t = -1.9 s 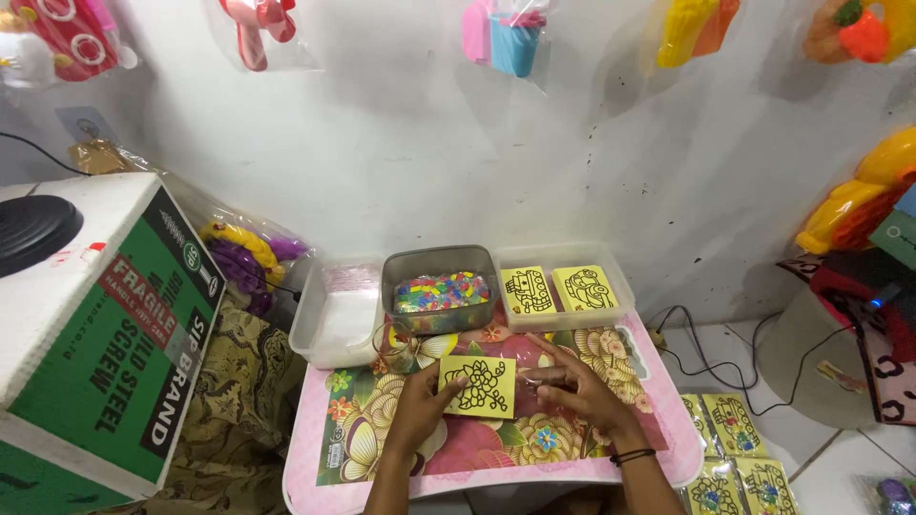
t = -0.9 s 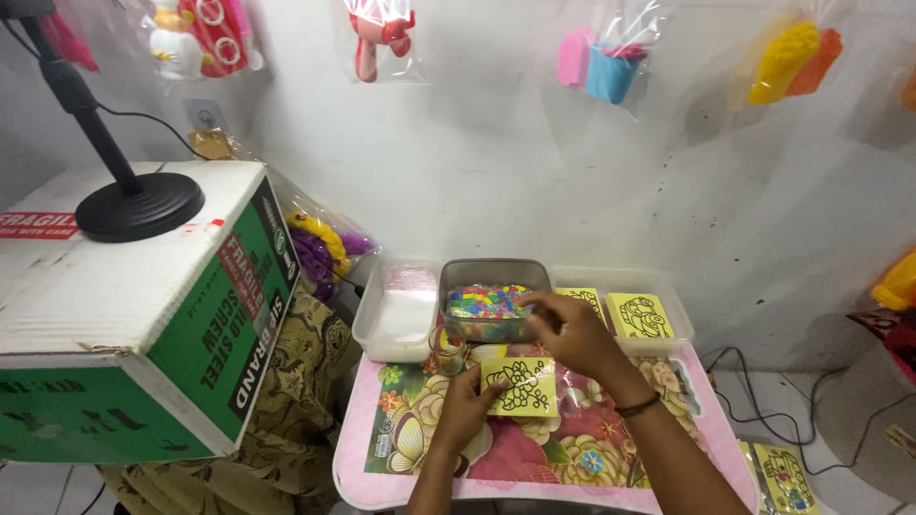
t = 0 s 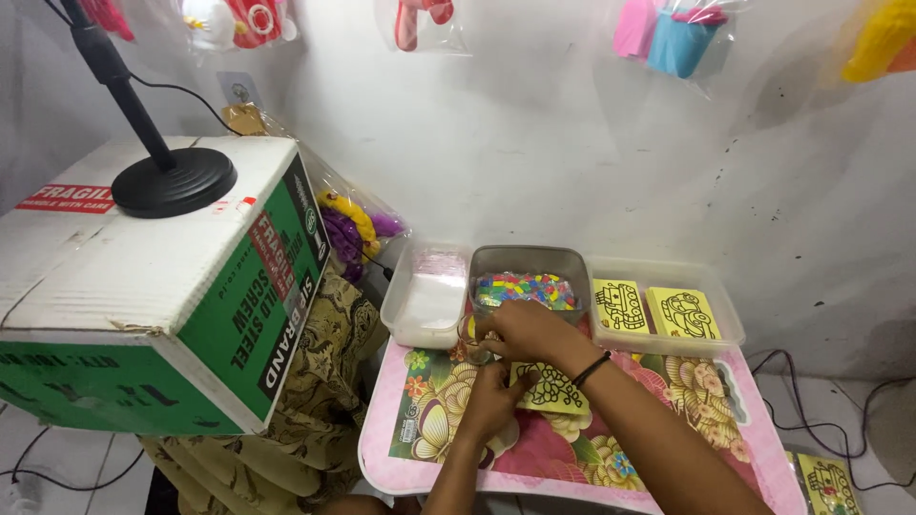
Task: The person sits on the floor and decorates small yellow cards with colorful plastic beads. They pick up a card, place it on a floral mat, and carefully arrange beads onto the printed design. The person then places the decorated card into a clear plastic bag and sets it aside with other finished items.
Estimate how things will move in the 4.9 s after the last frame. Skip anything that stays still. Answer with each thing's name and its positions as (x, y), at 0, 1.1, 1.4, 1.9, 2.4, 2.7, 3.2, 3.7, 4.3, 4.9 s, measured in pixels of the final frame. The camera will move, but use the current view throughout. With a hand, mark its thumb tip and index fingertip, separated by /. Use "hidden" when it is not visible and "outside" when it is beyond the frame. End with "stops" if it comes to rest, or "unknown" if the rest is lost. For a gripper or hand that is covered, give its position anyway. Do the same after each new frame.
thin wooden stick: hidden (482, 331) (631, 323) (703, 380) (689, 389) hidden hidden hidden (640, 392) (612, 393)
right hand: (490, 345)/(483, 342) (489, 329)/(486, 327) (620, 326)/(623, 321) (685, 371)/(690, 368) (673, 383)/(676, 377) (673, 399)/(682, 397) (671, 407)/(676, 406) (655, 398)/(661, 391) (647, 405)/(645, 394) (607, 400)/(610, 393)

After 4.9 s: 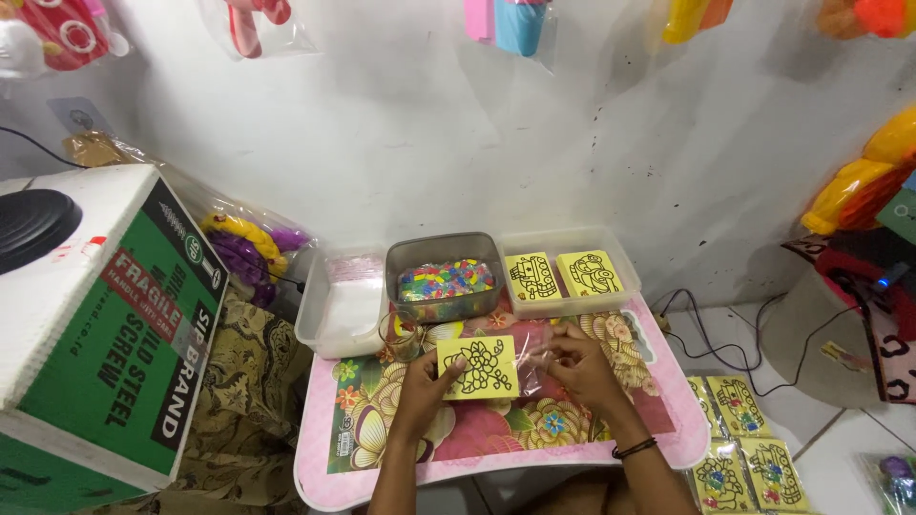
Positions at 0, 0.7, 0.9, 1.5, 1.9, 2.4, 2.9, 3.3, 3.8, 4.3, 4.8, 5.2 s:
yellow flower card in a clear plastic bag: (478, 368) (475, 364) (476, 367) (478, 365) (476, 367) (471, 357) (471, 354) (467, 351) (467, 346) (464, 346) (468, 353) (475, 357)
small packet of colorful beads: hidden hidden hidden hidden hidden hidden hidden hidden hidden (522, 267) (544, 343) (490, 352)
left hand: (463, 362)/(469, 358) (457, 353)/(467, 349) (457, 353)/(466, 350) (472, 369)/(469, 348) (470, 369)/(467, 349) (464, 360)/(461, 341) (464, 355)/(461, 338) (461, 351)/(458, 335) (461, 348)/(458, 331) (458, 347)/(452, 326) (461, 354)/(458, 337) (470, 363)/(464, 342)
right hand: (533, 364)/(536, 357) (517, 365)/(512, 355) (513, 368)/(513, 348) (516, 361)/(512, 355) (504, 373)/(495, 374) (553, 333)/(530, 327) (509, 259)/(503, 265) (463, 265)/(445, 263) (455, 268)/(435, 264) (518, 275)/(524, 273) (558, 344)/(552, 338) (519, 358)/(520, 350)

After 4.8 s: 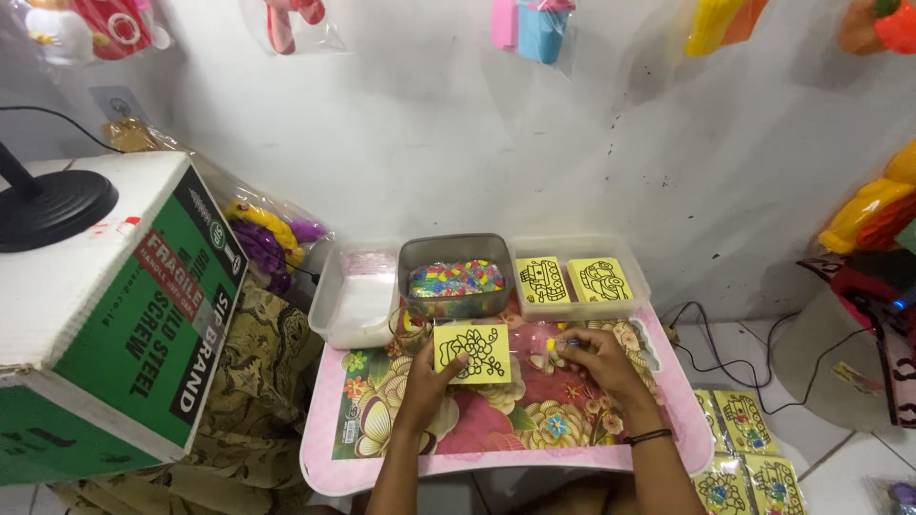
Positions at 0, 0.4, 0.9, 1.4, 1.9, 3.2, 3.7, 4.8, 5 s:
yellow flower card in a clear plastic bag: (472, 353) (479, 358) (482, 360) (478, 359) (483, 367) (490, 373) (486, 366) (501, 371) (499, 376)
small packet of colorful beads: (548, 348) (494, 354) (487, 353) (485, 352) (484, 358) (481, 360) (479, 353) (497, 380) (496, 386)
left hand: (465, 354)/(463, 337) (474, 363)/(469, 342) (476, 366)/(472, 345) (472, 361)/(468, 341) (477, 369)/(475, 348) (473, 361)/(482, 359) (467, 355)/(474, 354) (473, 358)/(471, 337) (483, 372)/(475, 341)
right hand: (562, 349)/(557, 343) (523, 361)/(524, 354) (500, 356)/(499, 345) (507, 351)/(511, 325) (504, 359)/(505, 351) (495, 360)/(513, 358) (512, 349)/(510, 349) (526, 342)/(552, 298) (522, 344)/(543, 300)

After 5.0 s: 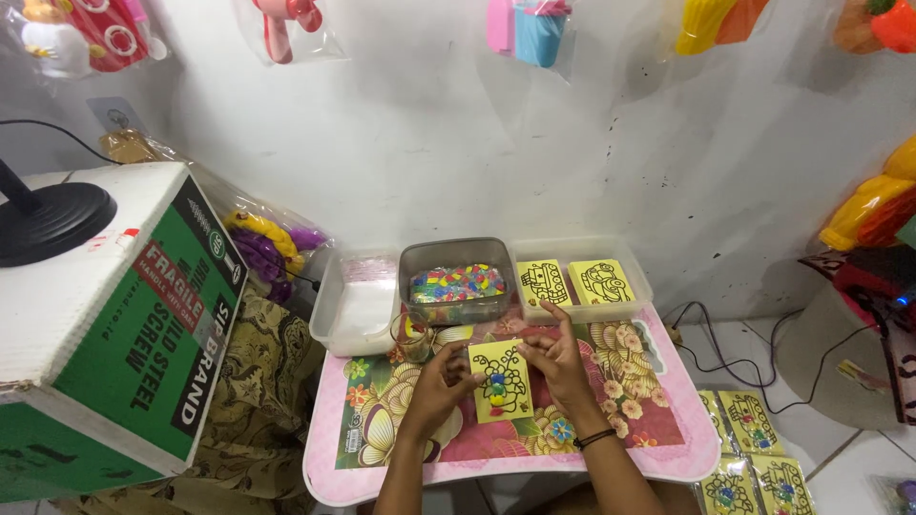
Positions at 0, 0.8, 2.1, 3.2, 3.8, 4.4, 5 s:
yellow flower card in a clear plastic bag: (499, 381) (482, 367) (483, 375) (491, 385) (493, 383) (496, 384) (494, 376)
small packet of colorful beads: (497, 391) (480, 372) (480, 381) (486, 395) (486, 393) (490, 392) (487, 381)
left hand: (483, 377)/(475, 346) (489, 378)/(454, 325) (474, 363)/(455, 327) (462, 357)/(448, 324) (460, 356)/(466, 352) (470, 364)/(459, 334) (494, 387)/(463, 320)
right hand: (522, 348)/(542, 304) (505, 379)/(509, 316) (502, 365)/(515, 308) (510, 360)/(503, 332) (515, 351)/(515, 352) (516, 348)/(513, 349) (516, 345)/(516, 342)

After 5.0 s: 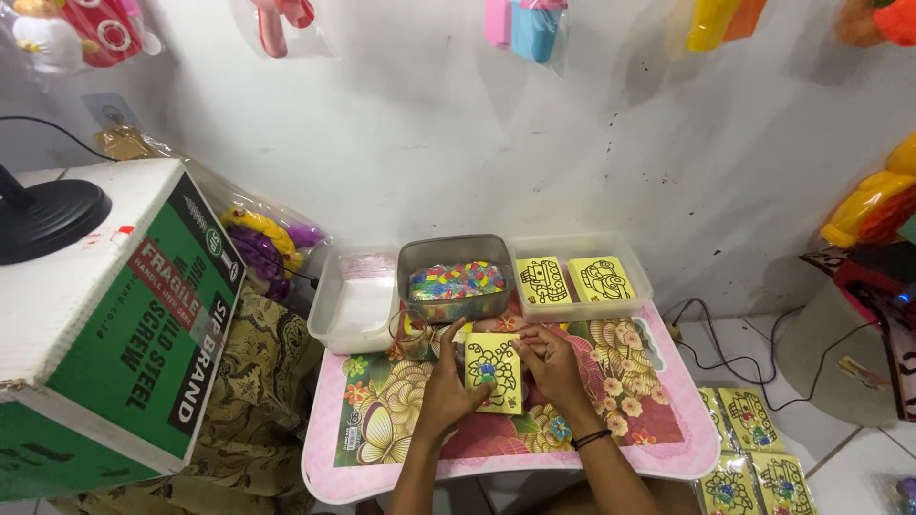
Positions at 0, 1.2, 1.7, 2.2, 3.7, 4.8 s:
left hand: (494, 385)/(463, 318) (498, 371)/(461, 327) (466, 353)/(458, 332) (463, 356)/(455, 332) (457, 350)/(447, 330) (460, 352)/(447, 328)
right hand: (516, 342)/(516, 340) (515, 344)/(514, 341) (516, 344)/(511, 331) (507, 350)/(510, 328) (512, 354)/(523, 313) (513, 350)/(520, 318)

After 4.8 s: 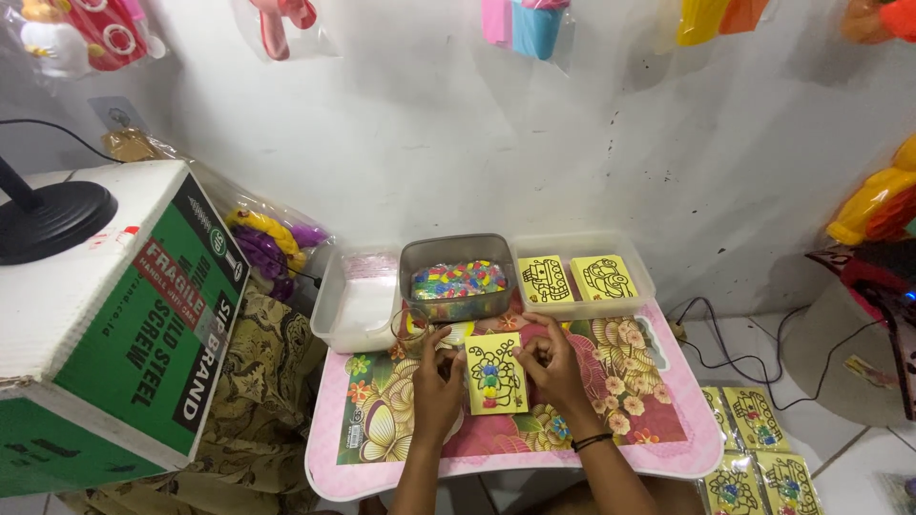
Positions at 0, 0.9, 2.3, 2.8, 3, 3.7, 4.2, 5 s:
yellow flower card in a clear plastic bag: (497, 373) (498, 374) (495, 384) (497, 384) (497, 385) (503, 379) (600, 391) (833, 434)
small packet of colorful beads: (490, 382) (493, 383) (488, 392) (490, 392) (490, 393) (498, 390) (593, 399) (822, 435)
left hand: (464, 352)/(451, 328) (461, 350)/(458, 338) (457, 346)/(459, 357) (458, 348)/(460, 360) (459, 349)/(459, 358) (454, 347)/(457, 367) (465, 350)/(465, 369) (487, 357)/(487, 369)
right hand: (516, 350)/(524, 318) (513, 348)/(516, 321) (516, 345)/(514, 357) (517, 345)/(516, 357) (517, 345)/(514, 356) (516, 347)/(516, 351) (618, 361)/(614, 359) (865, 410)/(859, 411)

